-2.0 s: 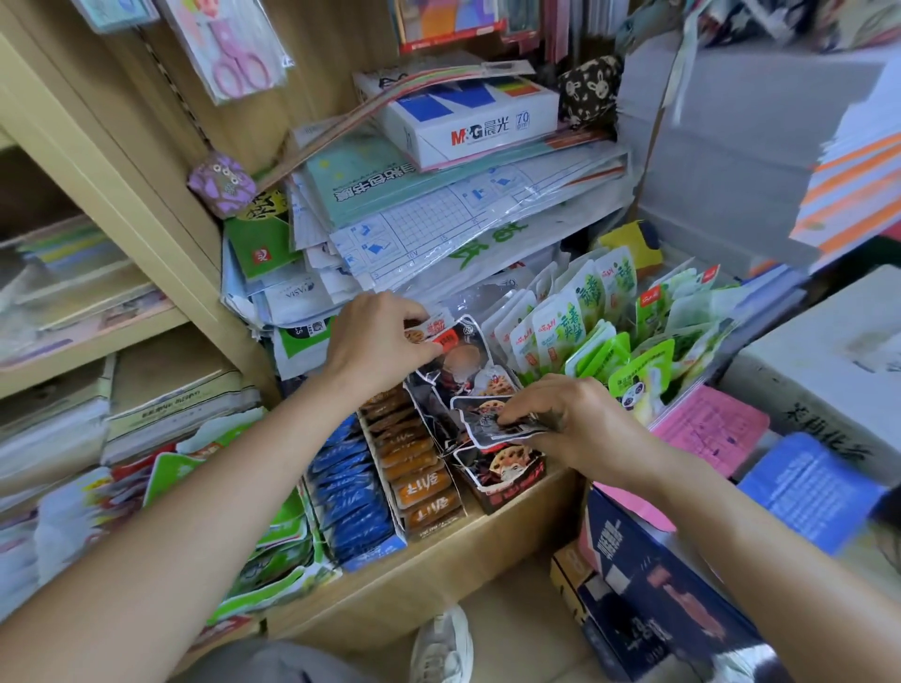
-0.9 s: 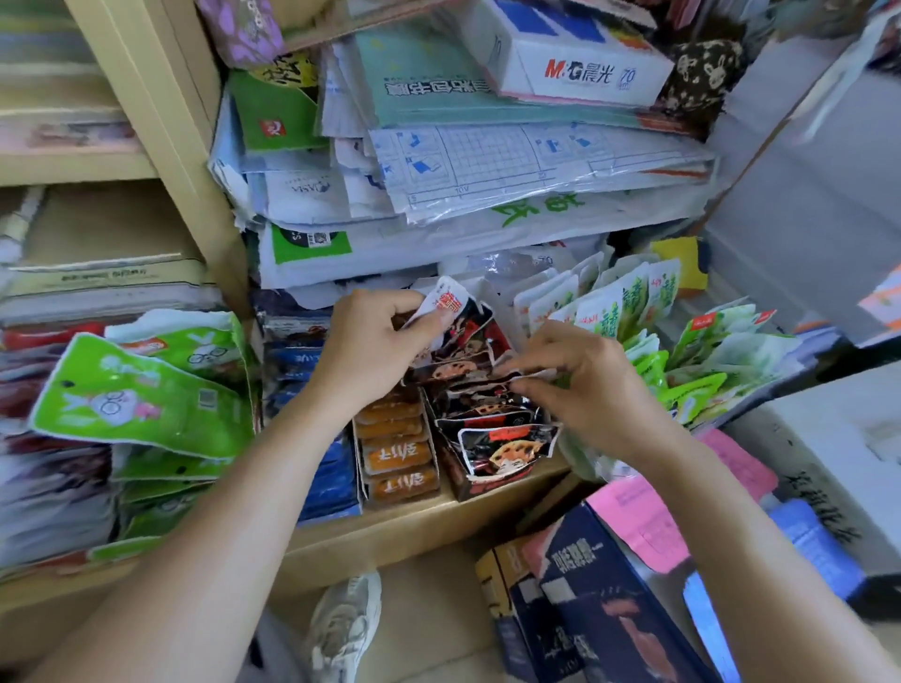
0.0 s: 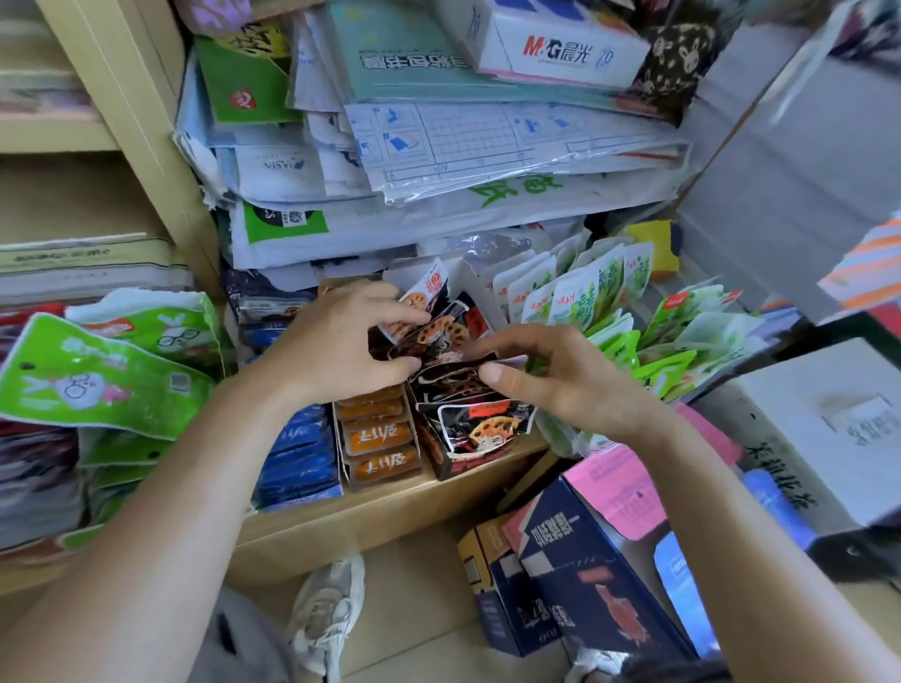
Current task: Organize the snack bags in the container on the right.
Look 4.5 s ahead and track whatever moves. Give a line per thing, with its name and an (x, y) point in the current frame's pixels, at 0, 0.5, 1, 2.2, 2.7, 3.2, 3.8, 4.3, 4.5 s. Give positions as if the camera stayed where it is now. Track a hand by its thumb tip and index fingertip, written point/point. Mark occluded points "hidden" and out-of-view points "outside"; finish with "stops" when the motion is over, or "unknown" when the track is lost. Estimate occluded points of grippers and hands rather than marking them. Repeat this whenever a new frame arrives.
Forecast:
white lotus root snack packet: (420, 297) (427, 298) (470, 318) hidden hidden hidden hidden hidden hidden
black lotus root snack packet: hidden hidden hidden hidden hidden (497, 365) (548, 294) (500, 247) (462, 285)
left hand: (423, 359)/(432, 316) (440, 348)/(432, 340) (461, 322)/(456, 322) (467, 384)/(459, 386) (431, 383)/(420, 387) (425, 383)/(410, 391) (449, 378)/(436, 384) (456, 375)/(455, 360) (453, 377)/(450, 357)
right hand: (481, 374)/(470, 355) (487, 414)/(479, 383) (479, 410)/(520, 282) (538, 346)/(523, 307) (505, 385)/(500, 360) (518, 396)/(499, 386) (597, 236)/(593, 241) (538, 194)/(538, 194) (482, 246)/(479, 245)

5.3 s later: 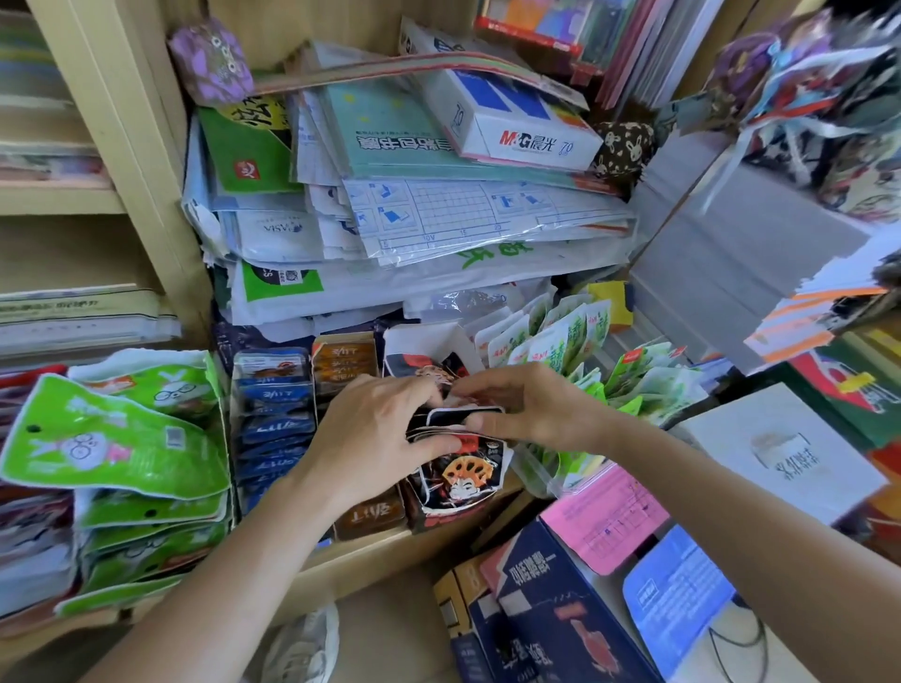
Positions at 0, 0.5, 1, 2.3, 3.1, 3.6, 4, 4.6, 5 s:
black lotus root snack packet: (458, 414) (461, 420) (464, 424) (478, 431) (470, 430) (471, 426) (469, 423) (472, 416) (475, 410)
black lotus root snack packet: hidden hidden hidden hidden (466, 383) (507, 348) (488, 369) (453, 384) hidden
left hand: (466, 441)/(439, 412) (465, 437)/(458, 403) (464, 437)/(453, 408) (484, 453)/(466, 403) (480, 449)/(459, 403) (480, 449)/(467, 390) (481, 448)/(459, 406) (461, 449)/(439, 401) (456, 436)/(439, 364)
right hand: (468, 415)/(456, 390) (513, 377)/(453, 367) (477, 363)/(455, 358) (467, 362)/(457, 353) (466, 363)/(462, 361) (527, 317)/(527, 317) (514, 388)/(504, 364) (472, 364)/(452, 358) (478, 450)/(481, 372)

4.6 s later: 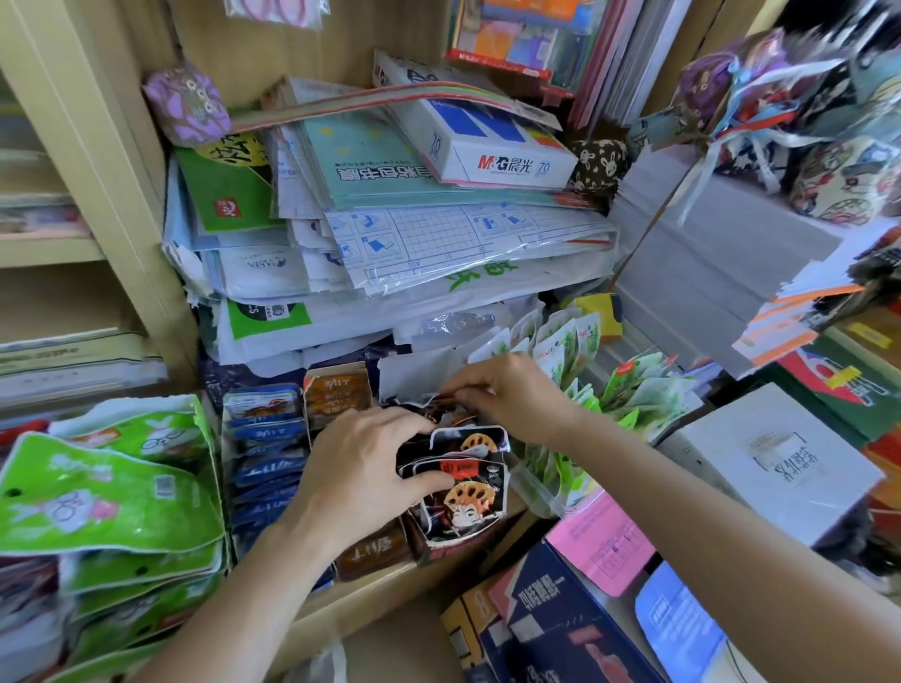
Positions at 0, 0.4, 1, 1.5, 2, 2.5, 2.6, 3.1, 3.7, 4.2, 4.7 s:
black lotus root snack packet with red label: (462, 499) (462, 499) (459, 502) (460, 502) (464, 496) (461, 495) (459, 493) (483, 480) (451, 489) (465, 512) (457, 461)
white lotus root snack packet: hidden hidden (422, 374) (420, 380) (429, 381) (429, 407) stops
black lotus root snack packet: hidden hidden hidden (446, 410) (441, 389) (437, 370) stops
white lotus root packet with dark back: hidden hidden hidden hidden hidden hidden hidden (453, 419) (446, 422) (480, 477) (479, 546)
left hand: (461, 478)/(434, 429) (454, 465)/(432, 391) (408, 378)/(386, 362) (400, 459)/(417, 428) (407, 380)/(400, 389) (414, 466)/(411, 463) (406, 490)/(417, 472) (412, 411)/(419, 410) (429, 424)/(430, 415) (447, 495)/(449, 492) (435, 538)/(438, 519)
right hand: (466, 388)/(445, 383) (478, 478)/(475, 397) (474, 513)/(476, 462) (463, 472)/(454, 400) (457, 421)/(438, 351) (482, 508)/(489, 447) (480, 512)/(490, 480) (513, 486)/(516, 479) (488, 476)/(497, 431) (506, 478)/(492, 445) (490, 494)/(494, 481)

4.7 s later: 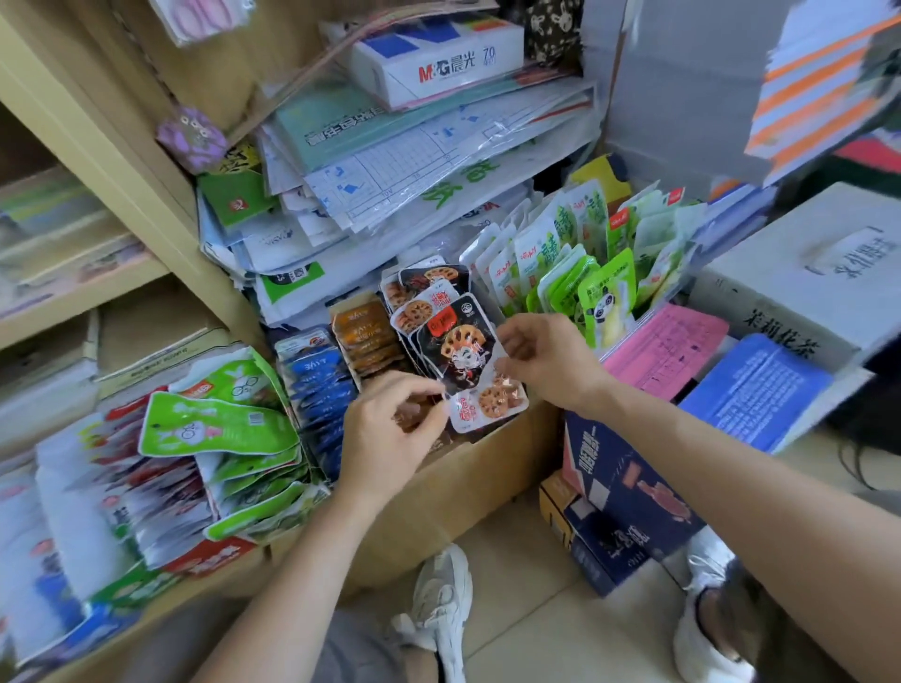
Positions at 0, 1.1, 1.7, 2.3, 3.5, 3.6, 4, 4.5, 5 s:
black lotus root snack packet with red label: (462, 345) (473, 376) (464, 378) (478, 367) (474, 381) stops
white lotus root packet with dark back: (487, 403) (462, 333) (462, 333) hidden hidden hidden hidden hidden hidden
left hand: (447, 404)/(445, 388) (474, 384)/(461, 377) (447, 339)/(436, 309) (434, 332)/(437, 326) (408, 302)/(397, 292) (412, 303)/(398, 292) (417, 305)/(402, 309) (423, 380)/(420, 349) (432, 394)/(425, 353)
right hand: (498, 365)/(496, 351) (491, 388)/(479, 350) (494, 369)/(480, 363) (488, 395)/(477, 342) (450, 413)/(445, 291) (453, 415)/(441, 300) (461, 415)/(448, 326) (499, 414)/(505, 341) (500, 400)/(503, 329)

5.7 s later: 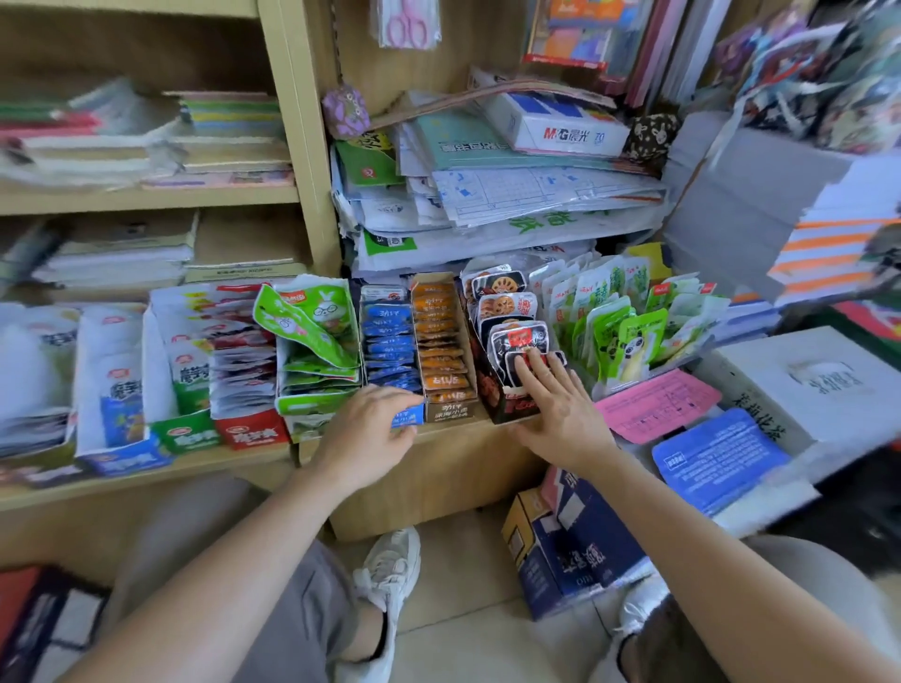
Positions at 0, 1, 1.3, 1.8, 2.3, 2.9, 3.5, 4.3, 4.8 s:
green rabbit snack pouch: (300, 324) (300, 324) (300, 324) (300, 324) (325, 298) (311, 314) hidden hidden hidden
bunch of green snack pouches: (318, 373) (318, 373) (318, 373) (318, 373) (318, 373) (318, 373) (312, 358) (314, 322) (297, 290)
green snack pouch with barcode: hidden hidden hidden hidden hidden hidden (317, 389) (326, 383) (321, 349)
small blue snack packet: (404, 399) (390, 389) (396, 379) (391, 400) (391, 400) (391, 400) (391, 400) hidden hidden
left hand: (416, 420)/(424, 391) (327, 397)/(327, 381) (376, 408)/(379, 380) (305, 409)/(302, 390) (302, 396)/(303, 403) (285, 364)/(273, 328) (311, 371)/(309, 353) (297, 303)/(294, 287) (293, 350)/(294, 319)
right hand: (512, 425)/(520, 356) (398, 405)/(394, 374) (403, 368)/(408, 363) (355, 369)/(367, 345) (342, 302)/(344, 302) (328, 329)/(324, 310) (339, 371)/(330, 359) (351, 377)/(350, 364) (340, 317)/(344, 302)

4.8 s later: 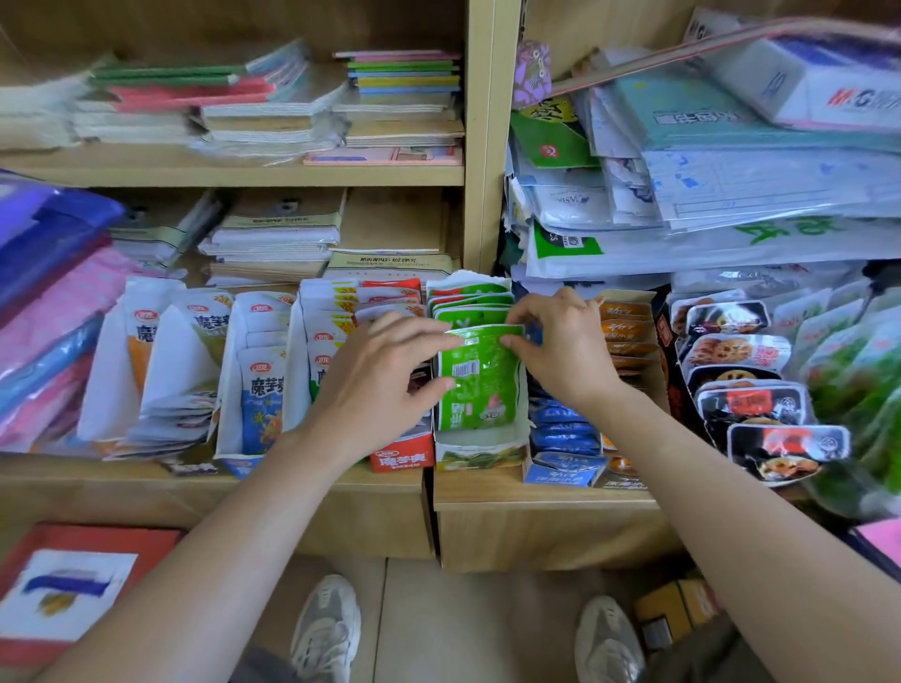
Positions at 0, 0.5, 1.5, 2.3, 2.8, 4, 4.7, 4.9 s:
bunch of green snack pouches: (470, 307) (470, 307) (470, 307) (470, 307) (478, 329) stops
green snack pouch with barcode: (479, 377) (481, 386) (493, 365) (473, 373) hidden hidden hidden hidden
left hand: (450, 377)/(454, 338) (459, 362)/(447, 343) (441, 330)/(444, 326) (435, 346)/(455, 337) (452, 379)/(468, 397) (476, 391)/(462, 362) (447, 346)/(455, 342) (437, 342)/(454, 350)
right hand: (503, 337)/(511, 319) (516, 353)/(517, 335) (545, 340)/(547, 335) (513, 434)/(507, 406) (508, 424)/(508, 395) (514, 432)/(514, 426) (514, 435)/(510, 425) (514, 433)/(507, 413)

